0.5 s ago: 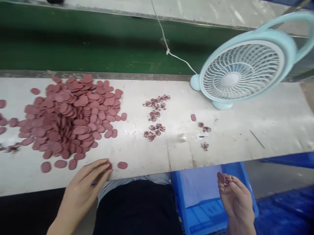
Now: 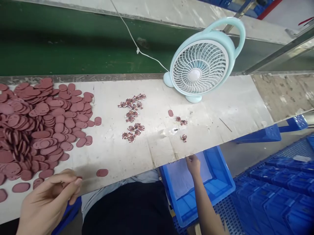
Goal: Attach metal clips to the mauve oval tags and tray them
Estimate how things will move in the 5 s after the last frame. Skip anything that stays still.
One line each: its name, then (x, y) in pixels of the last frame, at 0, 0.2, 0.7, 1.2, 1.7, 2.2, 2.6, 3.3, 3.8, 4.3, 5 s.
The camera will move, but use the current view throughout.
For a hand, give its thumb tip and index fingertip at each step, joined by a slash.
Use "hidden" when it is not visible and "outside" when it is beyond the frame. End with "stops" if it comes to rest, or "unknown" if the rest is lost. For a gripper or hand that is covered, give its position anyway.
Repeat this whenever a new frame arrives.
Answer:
mauve oval tag: (78, 179) (79, 177) (90, 176) (122, 177) (122, 177) (121, 177) (121, 177) (116, 176) (99, 171) (102, 170) (109, 181)
clear plastic glue bottle: (167, 133) (167, 133) (167, 133) (172, 132) (174, 168) (173, 169) (175, 170) (169, 138) (169, 132) stops
small metal clip: (130, 139) (130, 139) (130, 139) (130, 139) (130, 139) (130, 139) (130, 139) (130, 139) (130, 139) (138, 154) (128, 172)
left hand: (83, 180)/(75, 179) (77, 179)/(79, 170) (88, 178)/(92, 168) (125, 176)/(130, 165) (128, 178)/(134, 164) (128, 178)/(134, 164) (128, 177)/(134, 164) (123, 175)/(128, 162) (105, 170)/(112, 159) (108, 169)/(114, 159) (121, 182)/(120, 173)
right hand: (187, 154)/(188, 153) (185, 153)/(187, 151) (210, 154)/(206, 157) (174, 128)/(163, 130) (153, 175)/(152, 162) (151, 176)/(151, 162) (155, 176)/(152, 164) (172, 132)/(164, 130) (129, 143)/(127, 139) (137, 154)/(135, 154) (127, 178)/(123, 172)

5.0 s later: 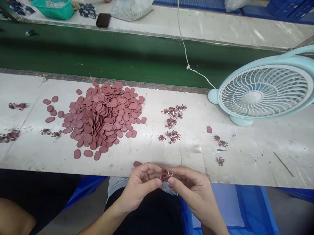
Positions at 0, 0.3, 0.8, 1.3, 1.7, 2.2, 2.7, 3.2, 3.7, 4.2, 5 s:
mauve oval tag: (165, 176) (165, 175) (166, 174) (167, 174) (199, 186) (216, 189) hidden hidden hidden hidden hidden
mauve oval tag: (137, 164) (137, 164) (137, 164) (137, 164) (139, 166) (135, 166) (132, 166) (139, 167) (164, 179) (171, 179) (170, 179)
clear plastic glue bottle: (203, 149) (203, 149) (203, 149) (203, 149) (203, 149) (203, 149) (203, 149) (203, 149) (208, 157) (212, 192) (214, 196)
small metal clip: (168, 174) (168, 173) (169, 171) (170, 172) (207, 186) (215, 187) hidden hidden hidden hidden hidden
left hand: (163, 181)/(162, 172) (164, 179)/(162, 182) (164, 177)/(164, 181) (166, 178)/(166, 183) (144, 173)/(144, 165) (140, 167)/(139, 162) (137, 165)/(133, 165) (139, 168)/(141, 158) (162, 182)/(167, 171) (168, 181)/(173, 171) (167, 181)/(172, 172)
right hand: (169, 179)/(166, 173) (169, 179)/(166, 173) (170, 176)/(168, 173) (171, 177)/(169, 174) (208, 190)/(208, 182) (218, 186)/(218, 187) (206, 181)/(208, 180) (245, 189)/(235, 190) (219, 153)/(205, 150) (203, 189)/(200, 177) (206, 194)/(203, 180)

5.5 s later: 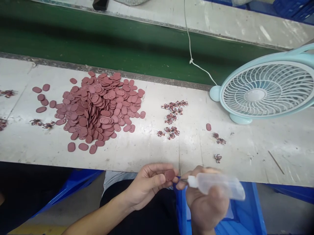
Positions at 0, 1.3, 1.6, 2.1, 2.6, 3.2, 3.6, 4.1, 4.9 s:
mauve oval tag: (169, 174) (150, 163) (159, 169) (166, 174) (166, 175) (168, 172) (178, 172) (243, 200) (206, 179)
clear plastic glue bottle: (216, 185) (203, 149) stops
small metal clip: hidden (184, 162) (179, 169) (172, 173) (170, 174) (172, 170) (184, 171) (244, 205) (208, 181)
handful of mauve oval tags: hidden hidden hidden hidden hidden hidden (122, 116) (130, 139) (136, 143)
left hand: (167, 176)/(173, 167) (148, 163)/(153, 156) (158, 170)/(162, 161) (163, 179)/(165, 167) (165, 180)/(162, 179) (166, 181)/(165, 180) (137, 134)/(135, 117) (148, 158)/(156, 143) (133, 145)/(137, 138)
right hand: (217, 182)/(207, 170) (180, 163)/(178, 158) (179, 172)/(182, 162) (173, 178)/(168, 167) (169, 183)/(165, 173) (171, 178)/(168, 173) (186, 176)/(183, 169) (249, 202)/(243, 198) (206, 177)/(208, 177)

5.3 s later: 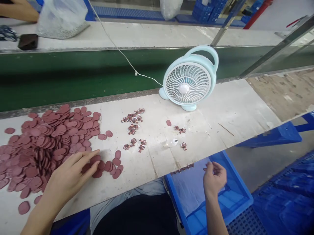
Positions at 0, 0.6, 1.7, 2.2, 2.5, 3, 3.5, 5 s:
mauve oval tag: (95, 159) (115, 180) (129, 184) (129, 184) (130, 183) (121, 182) (112, 184) (123, 183)
clear plastic glue bottle: (171, 144) (172, 144) (159, 181) (161, 164) (162, 156) (163, 146) (155, 144) (155, 144)
small metal clip: (142, 143) (142, 143) (142, 143) (142, 143) (142, 143) (142, 143) (142, 142) (133, 177)
left hand: (98, 163)/(100, 152) (109, 181)/(115, 170) (126, 190)/(127, 179) (126, 189)/(126, 179) (127, 188)/(127, 177) (119, 187)/(121, 175) (109, 186)/(112, 176) (125, 190)/(123, 191)
right hand: (210, 162)/(212, 162) (176, 139)/(167, 138) (145, 184)/(146, 171) unknown

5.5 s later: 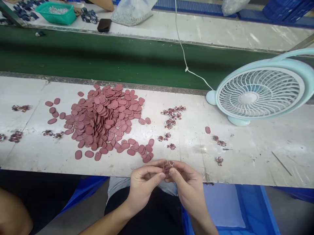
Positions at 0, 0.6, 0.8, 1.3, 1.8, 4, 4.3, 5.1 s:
mauve oval tag: (167, 169) (248, 199) (247, 200) hidden hidden hidden hidden hidden
mauve oval tag: (151, 142) (152, 140) (152, 138) (148, 147) (146, 148) (169, 175) stops
small metal clip: (170, 165) (257, 203) (251, 202) hidden hidden hidden hidden hidden
left hand: (165, 175)/(165, 173) (152, 142)/(152, 139) (151, 141)/(153, 137) (150, 148)/(150, 138) (146, 151)/(145, 141) (167, 179)/(170, 168) stops
right hand: (172, 169)/(169, 164) (256, 203)/(254, 200) (250, 200)/(249, 200) (218, 179)/(220, 178) (227, 178)/(228, 178) unknown

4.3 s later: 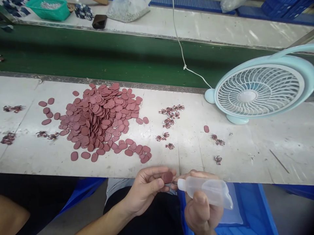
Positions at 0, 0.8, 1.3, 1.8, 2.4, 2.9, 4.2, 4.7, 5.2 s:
mauve oval tag: (167, 177) (167, 178) (158, 173) (152, 169) (162, 174) (162, 175) (228, 182) (222, 178) (222, 178)
mauve oval tag: hidden hidden hidden hidden hidden hidden (150, 151) (161, 169) (173, 187)
small metal clip: (170, 146) (170, 146) (170, 146) (170, 147) (166, 172) (166, 172) (230, 186) (223, 179) (223, 179)
left hand: (165, 180)/(168, 169) (164, 181)/(167, 170) (155, 176)/(158, 166) (148, 170)/(151, 162) (159, 179)/(160, 170) (161, 178)/(161, 184) (151, 156)/(154, 148) unknown

